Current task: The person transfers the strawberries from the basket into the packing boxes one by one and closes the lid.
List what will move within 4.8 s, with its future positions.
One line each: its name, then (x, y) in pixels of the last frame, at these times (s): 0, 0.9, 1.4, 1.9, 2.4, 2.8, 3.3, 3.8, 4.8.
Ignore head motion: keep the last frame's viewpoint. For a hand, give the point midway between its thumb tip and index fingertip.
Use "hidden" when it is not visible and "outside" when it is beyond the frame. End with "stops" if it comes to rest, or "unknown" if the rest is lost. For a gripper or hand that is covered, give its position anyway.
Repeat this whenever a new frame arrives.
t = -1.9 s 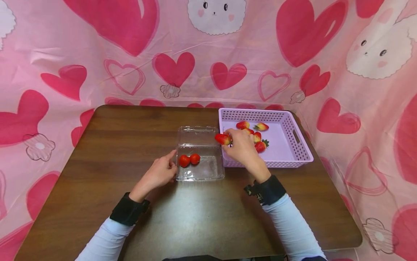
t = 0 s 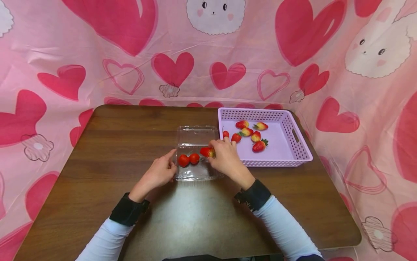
right hand: (208, 154) (206, 156) (207, 157) (206, 159) (206, 158) (206, 158) (202, 156) (206, 152) (215, 147)

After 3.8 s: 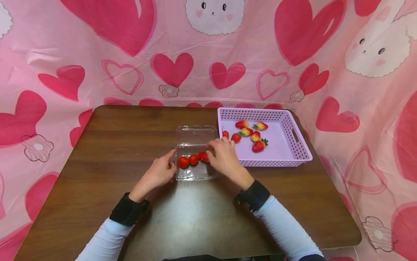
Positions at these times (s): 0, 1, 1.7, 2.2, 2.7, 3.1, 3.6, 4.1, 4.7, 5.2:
large red strawberry with green leaves: (259, 146) (259, 146) (259, 146) (259, 146) hidden hidden hidden (252, 146) (249, 147) (248, 148)
right hand: (206, 152) (215, 147) (225, 145) (234, 146) (242, 143) (246, 146) (247, 145) (251, 146) stops

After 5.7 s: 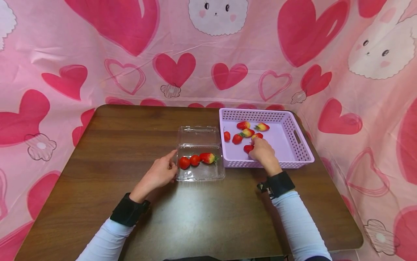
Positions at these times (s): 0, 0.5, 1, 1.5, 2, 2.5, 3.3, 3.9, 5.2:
large red strawberry with green leaves: (249, 149) (248, 148) (246, 147) (244, 145) (243, 143) (240, 142) (232, 141) (227, 143) (215, 151)
right hand: (251, 151) (250, 150) (247, 148) (245, 146) (242, 143) (239, 143) (233, 142) (227, 144) (216, 153)

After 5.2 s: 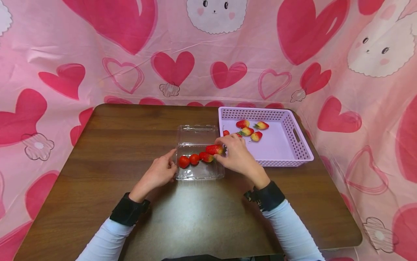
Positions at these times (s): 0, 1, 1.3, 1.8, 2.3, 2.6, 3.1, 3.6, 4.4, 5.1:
large red strawberry with green leaves: (214, 150) (209, 157) (208, 159) (206, 163) (206, 165) stops
right hand: (215, 152) (209, 160) (208, 161) (207, 164) (206, 166) (206, 166) (206, 167) (206, 169) (205, 169) (217, 153)

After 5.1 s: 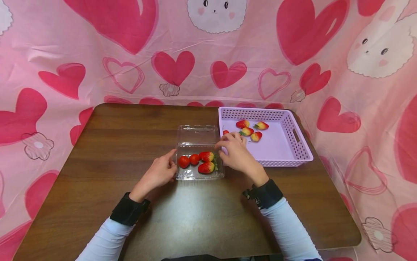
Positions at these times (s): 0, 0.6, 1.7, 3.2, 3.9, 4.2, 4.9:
small red strawberry: (236, 138) (236, 138) (236, 138) (236, 142) (236, 143) (235, 146) (235, 147)
right hand: (217, 153) (225, 142) (235, 140) (237, 144) (236, 145) stops

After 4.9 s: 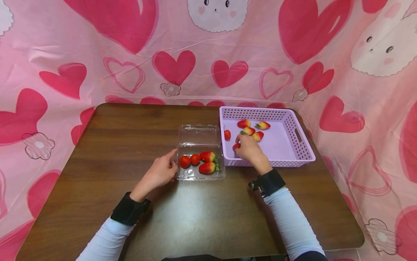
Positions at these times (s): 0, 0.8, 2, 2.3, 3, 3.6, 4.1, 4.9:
small red strawberry: (237, 147) (236, 144) (233, 143) (231, 141) (227, 141) (223, 142) (217, 146) (212, 152)
right hand: (237, 147) (235, 145) (233, 143) (231, 142) (226, 142) (221, 144) (215, 149) (209, 154)

